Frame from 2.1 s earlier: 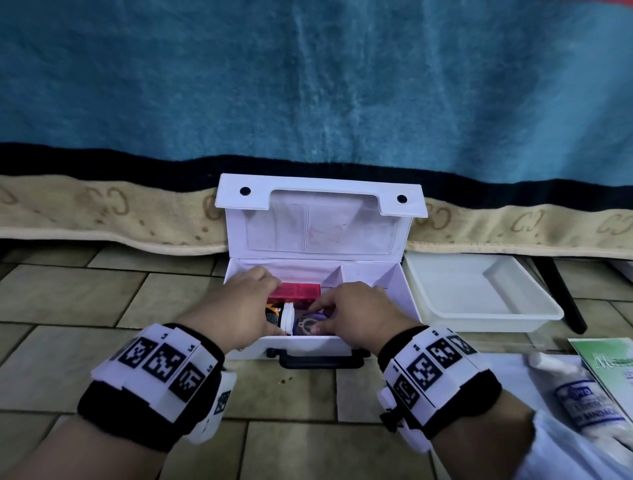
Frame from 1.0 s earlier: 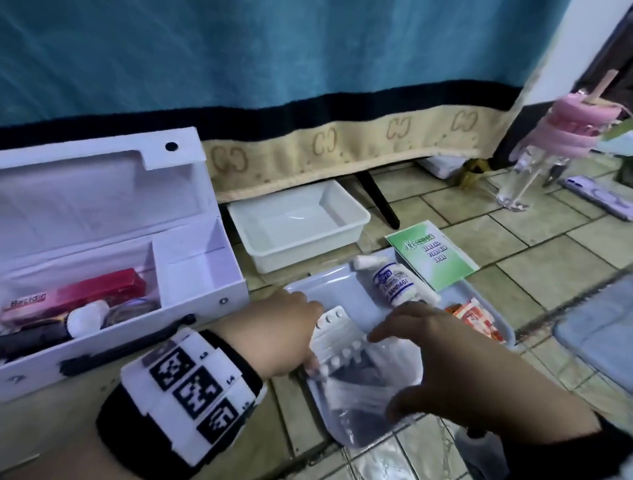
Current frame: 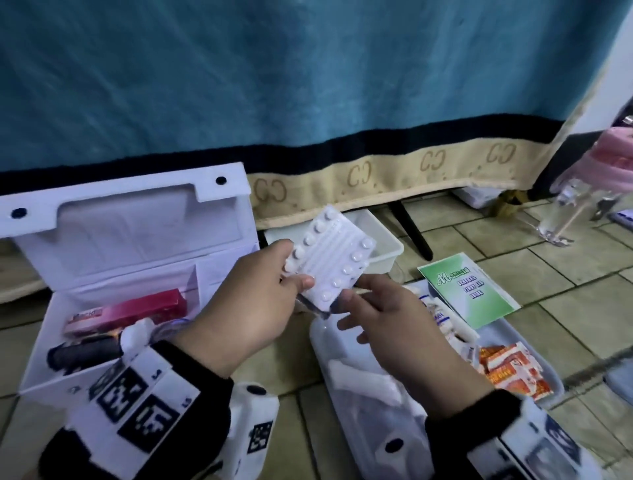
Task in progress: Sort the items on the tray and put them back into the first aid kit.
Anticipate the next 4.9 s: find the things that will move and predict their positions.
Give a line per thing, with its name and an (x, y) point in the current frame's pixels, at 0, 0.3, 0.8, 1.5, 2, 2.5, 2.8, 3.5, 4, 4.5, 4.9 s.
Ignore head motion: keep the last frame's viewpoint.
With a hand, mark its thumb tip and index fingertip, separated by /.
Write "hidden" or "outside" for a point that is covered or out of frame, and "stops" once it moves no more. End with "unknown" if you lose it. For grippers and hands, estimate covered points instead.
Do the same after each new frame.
white blister pack of round pills: (328, 257) (149, 232) (68, 286) hidden hidden hidden hidden hidden hidden hidden hidden
silver blister pack of oval pills: (321, 305) (252, 259) (131, 273) (103, 292) (98, 297) (88, 304) (88, 305) (112, 294) stops
left hand: (310, 270)/(303, 266) (149, 253)/(138, 260) (67, 274)/(78, 278) (70, 291)/(59, 290) (66, 294)/(72, 288) (58, 298)/(67, 296) (60, 301)/(72, 302) (75, 287)/(97, 286) (254, 291)/(265, 283) (374, 322)/(373, 307) (397, 322)/(395, 305)
right hand: (344, 292)/(341, 286) (252, 269)/(250, 272) (146, 268)/(135, 270) (125, 264)/(116, 270) (100, 273)/(94, 280) (91, 277)/(93, 287) (87, 279)/(87, 296) (167, 270)/(166, 263) (352, 270)/(345, 258) (428, 407)/(413, 376) (414, 339)/(404, 310)

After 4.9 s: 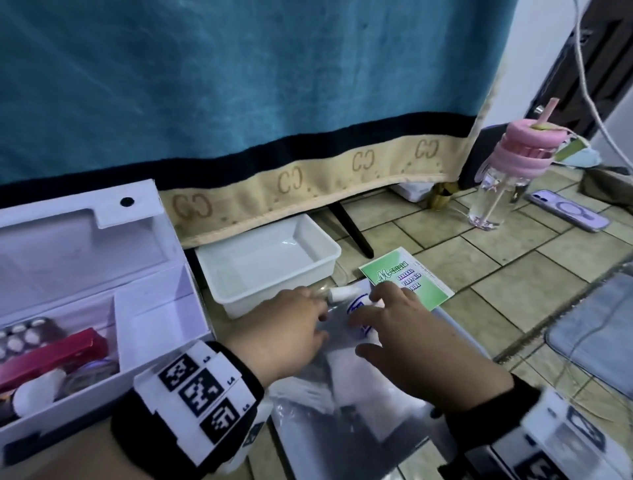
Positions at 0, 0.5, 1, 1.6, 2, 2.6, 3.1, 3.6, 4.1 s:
wrapped bandage with blue label: (361, 309) (359, 306) (264, 280) (152, 323) (147, 340) (153, 350) (148, 354) (163, 345) (163, 345)
white gauze pad packet: (361, 378) (361, 378) (361, 378) (361, 378) (361, 378) (361, 378) (361, 378) (361, 378) (329, 383)
left hand: (331, 328)/(331, 310) (311, 316)/(312, 302) (114, 362)/(104, 343) (65, 392)/(49, 410) (66, 389)/(46, 411) (65, 389)/(47, 412) (65, 391)/(48, 410) (59, 401)/(70, 403) (117, 390)/(132, 357)
right hand: (347, 344)/(337, 315) (340, 336)/(345, 337) (245, 323)/(231, 299) (192, 327)/(150, 333) (171, 324)/(132, 320) (164, 337)/(138, 345) (162, 340)/(134, 342) (291, 300)/(269, 286) (342, 394)/(311, 362)

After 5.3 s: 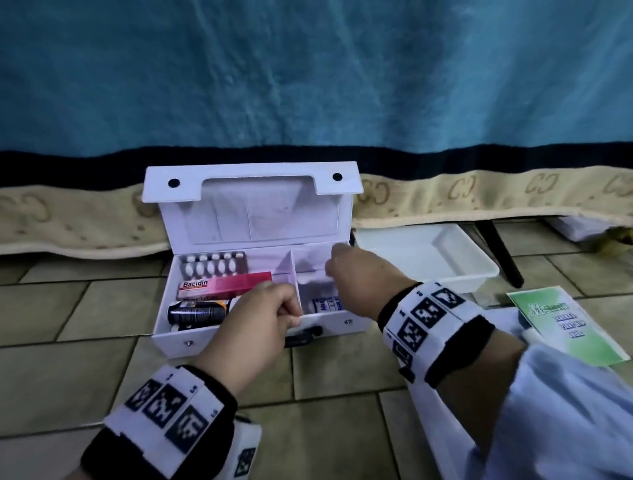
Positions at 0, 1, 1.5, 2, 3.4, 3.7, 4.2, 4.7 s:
white gauze pad packet: (567, 452) (567, 452) (567, 452) (530, 435) (320, 282) stops
clear bag of cotton swabs: (442, 396) (442, 396) (442, 396) (442, 396) (442, 396) (442, 396) (434, 389) (426, 347)
right hand: (343, 277)/(332, 273) (314, 264)/(334, 277) (517, 386)/(495, 344) (523, 442)/(486, 404) (348, 261)/(315, 257) (442, 284)/(420, 291) (419, 401)/(426, 362) (433, 363)/(413, 312)

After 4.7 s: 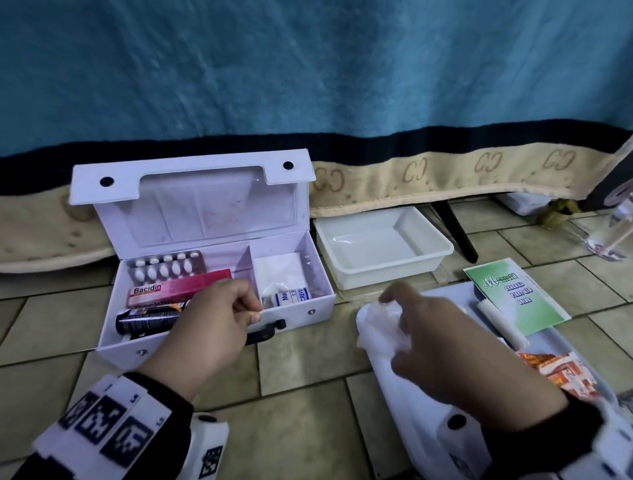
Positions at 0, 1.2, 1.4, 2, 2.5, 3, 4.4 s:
clear bag of cotton swabs: (384, 329) (278, 265) stops
short white gauze roll: (448, 317) (448, 317) (443, 321) hidden hidden (282, 291) (282, 291)
long white gauze roll: (502, 325) (502, 325) (502, 325) (502, 325) (502, 325) (502, 325) (281, 288)
right hand: (392, 343)/(372, 295) (457, 300)/(439, 283) (448, 322)/(435, 314) (314, 290)/(288, 265) (282, 299)/(269, 288) (497, 280)/(491, 274) (307, 275)/(292, 266)

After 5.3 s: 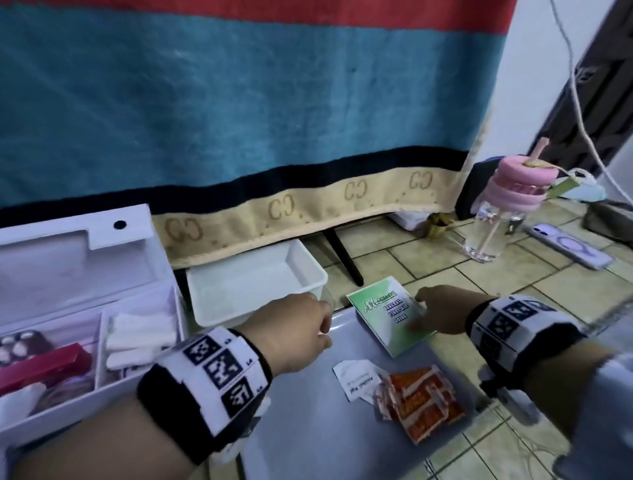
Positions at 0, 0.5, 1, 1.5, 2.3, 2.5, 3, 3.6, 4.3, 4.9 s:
green first aid guide booklet: (392, 314) (383, 254) (73, 312) outside outside outside outside outside outside outside
white lined card: hidden (362, 296) outside outside outside outside outside outside (79, 242) (82, 272)
left hand: (333, 333)/(326, 326) (333, 290)/(314, 295) outside outside outside outside outside outside outside outside
right hand: (405, 325)/(423, 305) (406, 262)/(407, 262) (134, 306)/(114, 311) (59, 200)/(30, 192) (25, 240)/outside outside outside outside (101, 213)/(68, 218) (81, 237)/(60, 244)

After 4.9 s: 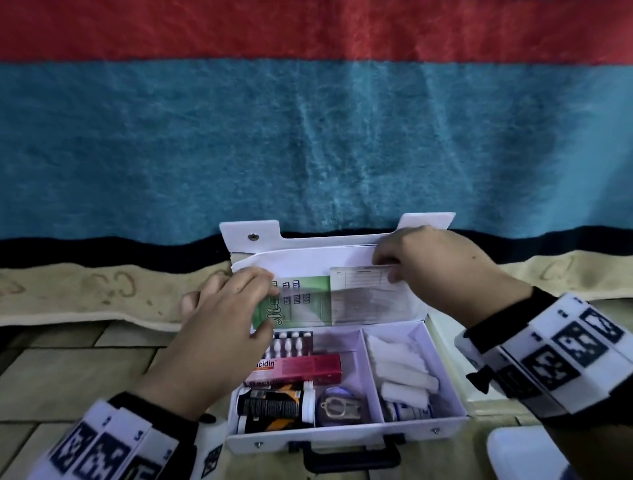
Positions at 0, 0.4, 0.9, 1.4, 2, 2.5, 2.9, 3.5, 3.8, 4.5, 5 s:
orange adhesive plasters: hidden hidden outside outside outside outside outside (372, 298) (353, 259) (334, 302) (349, 303)
left hand: (279, 312)/(287, 286) (290, 305)/(297, 262) (472, 425)/(487, 425) (450, 411)/(484, 430) (452, 421)/(480, 431) (448, 412)/(479, 428) (424, 411)/(453, 414) (303, 317)/(315, 250) (293, 317)/(324, 270) (301, 315)/(322, 268) (331, 332)/(339, 263)
right hand: (391, 265)/(377, 269) (412, 245)/(401, 240) outside outside outside outside outside (360, 304)/(354, 291) (353, 256)/(342, 256) (328, 279)/(331, 292) (393, 270)/(388, 271)

